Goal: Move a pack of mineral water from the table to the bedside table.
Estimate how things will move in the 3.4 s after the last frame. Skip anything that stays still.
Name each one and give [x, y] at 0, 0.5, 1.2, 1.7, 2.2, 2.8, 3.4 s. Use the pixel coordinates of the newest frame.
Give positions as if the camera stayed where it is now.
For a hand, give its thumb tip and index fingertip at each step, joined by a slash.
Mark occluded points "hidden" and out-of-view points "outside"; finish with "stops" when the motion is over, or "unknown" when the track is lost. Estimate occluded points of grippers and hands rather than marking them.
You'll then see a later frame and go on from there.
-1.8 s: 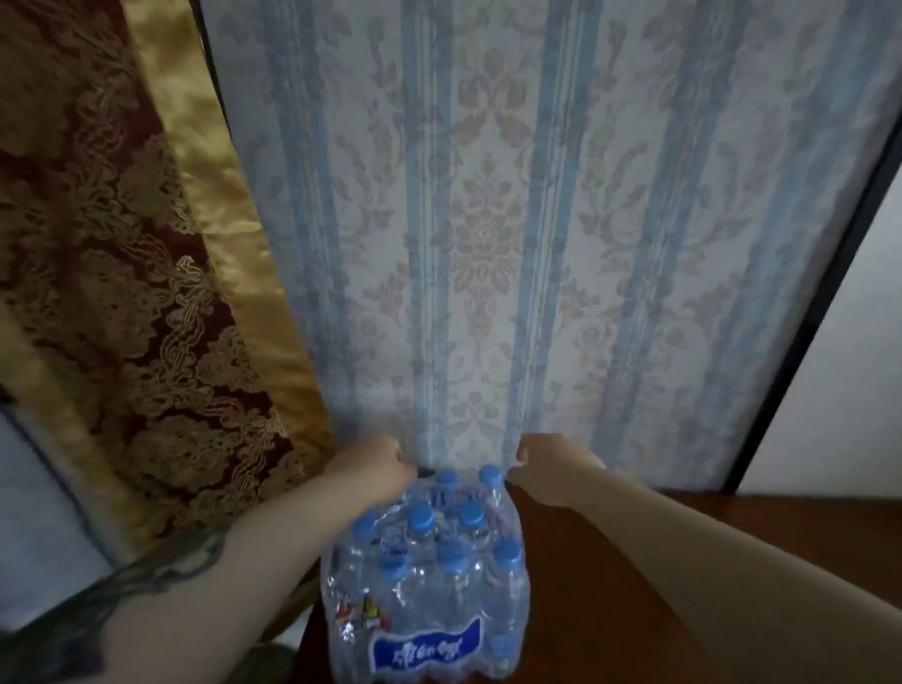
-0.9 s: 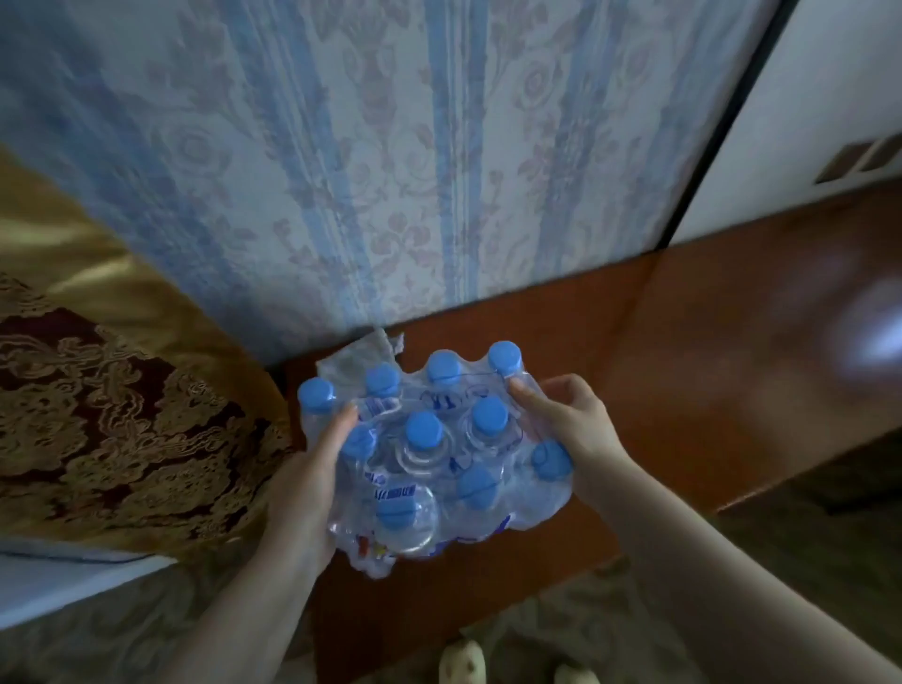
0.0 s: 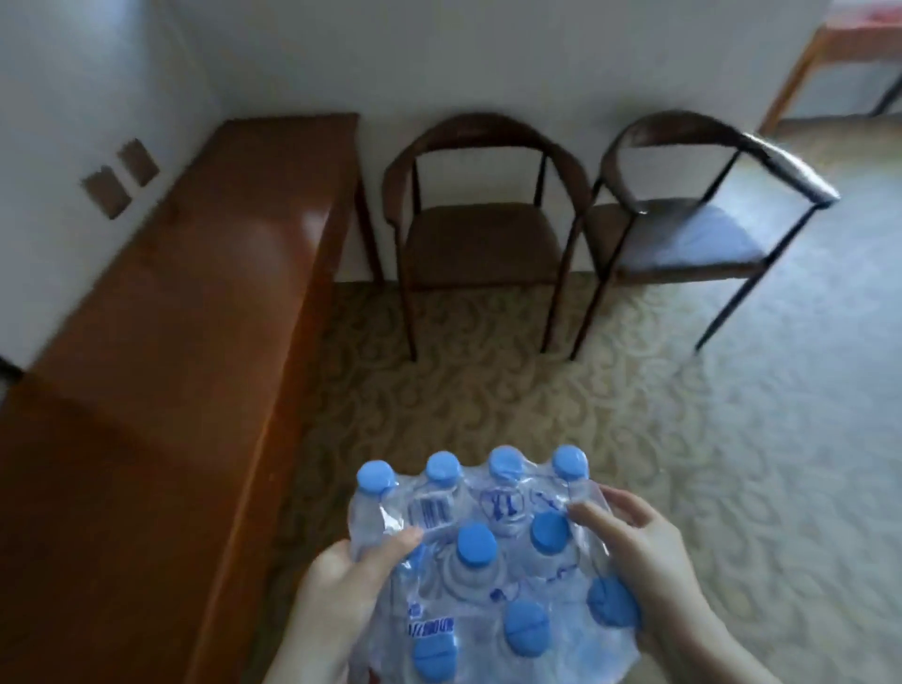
shrink-wrapped pack of water bottles: [486, 571] [742, 420] outside outside outside outside outside
water bottle with blue cap: [475, 563] [754, 391] outside outside outside outside outside
water bottle with blue cap: [545, 551] [820, 416] outside outside outside outside outside
left hand: [439, 542]/[427, 536] [765, 336]/[717, 354] outside outside outside outside outside
right hand: [562, 515]/[569, 496] [860, 384]/[878, 389] outside outside outside outside outside

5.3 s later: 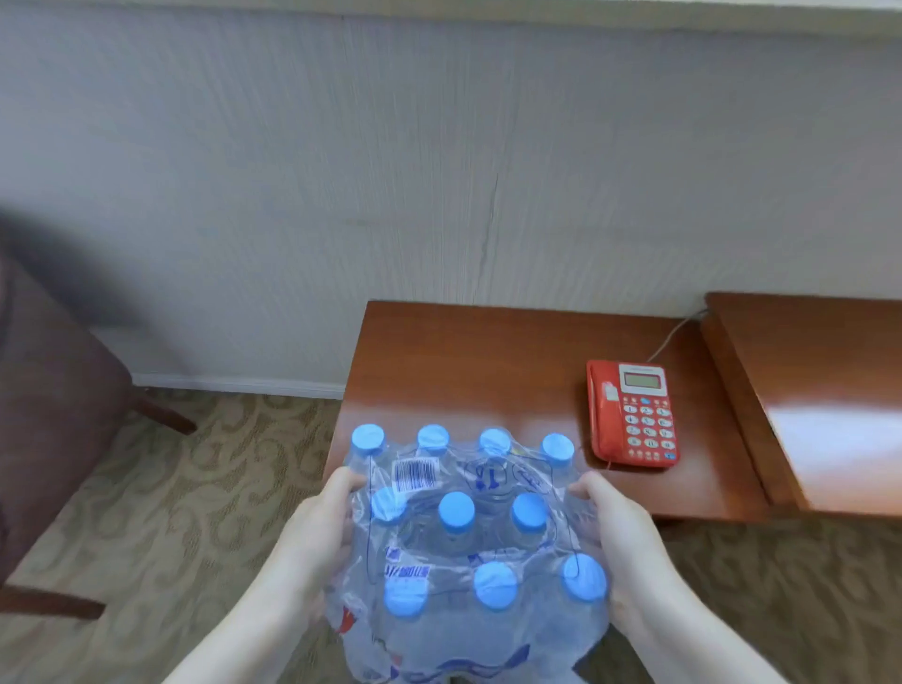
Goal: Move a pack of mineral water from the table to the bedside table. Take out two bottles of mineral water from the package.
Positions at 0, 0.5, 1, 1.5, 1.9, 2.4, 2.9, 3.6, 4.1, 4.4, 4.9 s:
shrink-wrapped pack of water bottles: [468, 557] [470, 389] [457, 305] [454, 330] [452, 320] [452, 335] stops
water bottle with blue cap: [455, 529] [463, 341] [447, 272] [445, 300] [446, 290] [447, 292] [448, 294] [447, 296] [439, 272] [437, 251] [434, 248]
water bottle with blue cap: [526, 530] [511, 342] [483, 276] [480, 302] [479, 288] [476, 296] [474, 304] [472, 283] [471, 272] [469, 250] [473, 251]
right hand: [565, 496]/[555, 495] [538, 320]/[533, 325] [508, 257]/[505, 268] [507, 281]/[511, 295] [498, 279]/[502, 273] [490, 292]/[480, 274] [467, 299]/[477, 280] [466, 273]/[475, 259] [467, 265]/[476, 245] [461, 234]/[479, 217] [464, 225]/[482, 208]

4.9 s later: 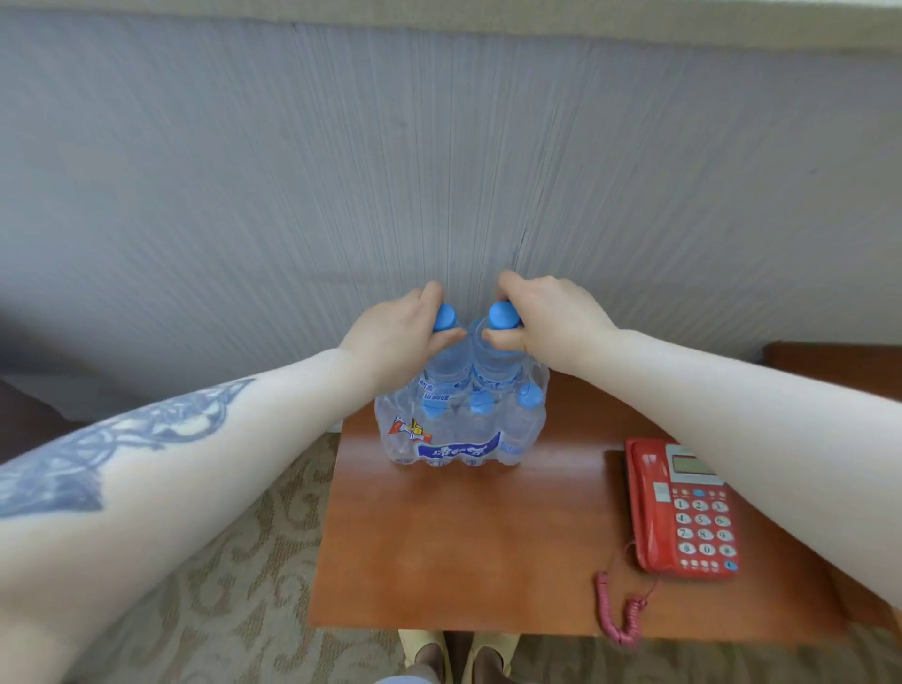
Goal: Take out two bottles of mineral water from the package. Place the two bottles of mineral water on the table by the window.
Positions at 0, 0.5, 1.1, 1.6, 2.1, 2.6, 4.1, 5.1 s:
water bottle with blue cap: [445, 364] [460, 286] [531, 87] hidden hidden hidden hidden outside
water bottle with blue cap: [499, 361] [538, 286] [723, 101] hidden hidden hidden hidden outside
left hand: [463, 328]/[427, 317] [501, 186]/[447, 178] outside unknown
right hand: [487, 327]/[511, 299] [529, 199]/[576, 174] outside unknown

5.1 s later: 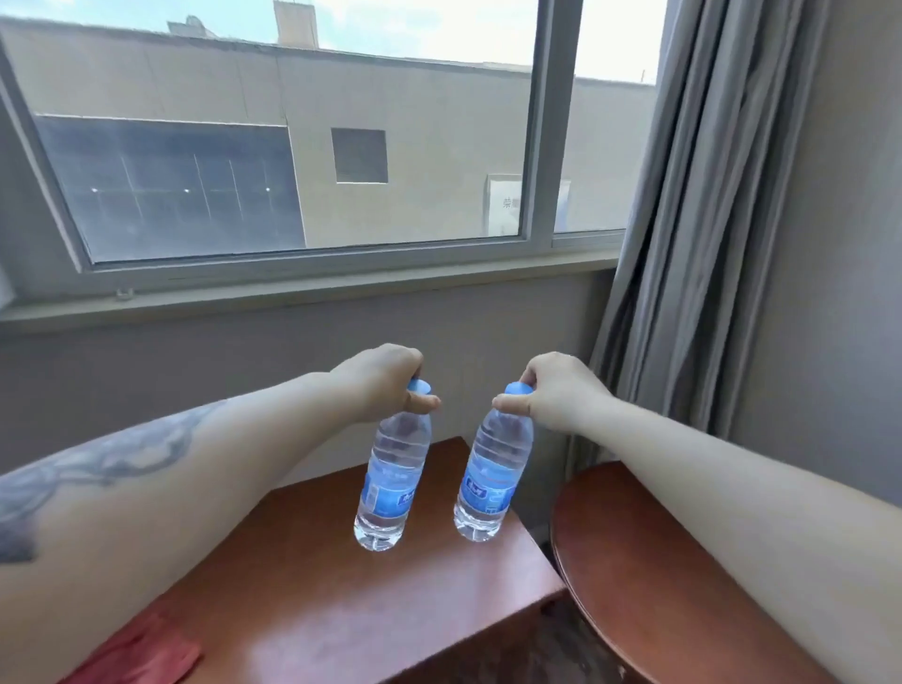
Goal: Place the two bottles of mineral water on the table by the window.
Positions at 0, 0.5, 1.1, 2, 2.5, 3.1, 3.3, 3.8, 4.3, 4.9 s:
water bottle with blue cap: [393, 468] [376, 427] [344, 421] [352, 422] stops
water bottle with blue cap: [495, 467] [438, 413] [370, 414] stops
left hand: [437, 401]/[404, 390] [383, 390]/[358, 386] [351, 397]/[334, 396] [357, 399]/[340, 404] [365, 406]/[343, 408] [358, 409]/[343, 406] stops
right hand: [492, 400]/[522, 404] [421, 383]/[439, 378] [363, 394]/[375, 390] [365, 400]/[378, 397] [365, 406]/[383, 399] [366, 409]/[378, 401] stops

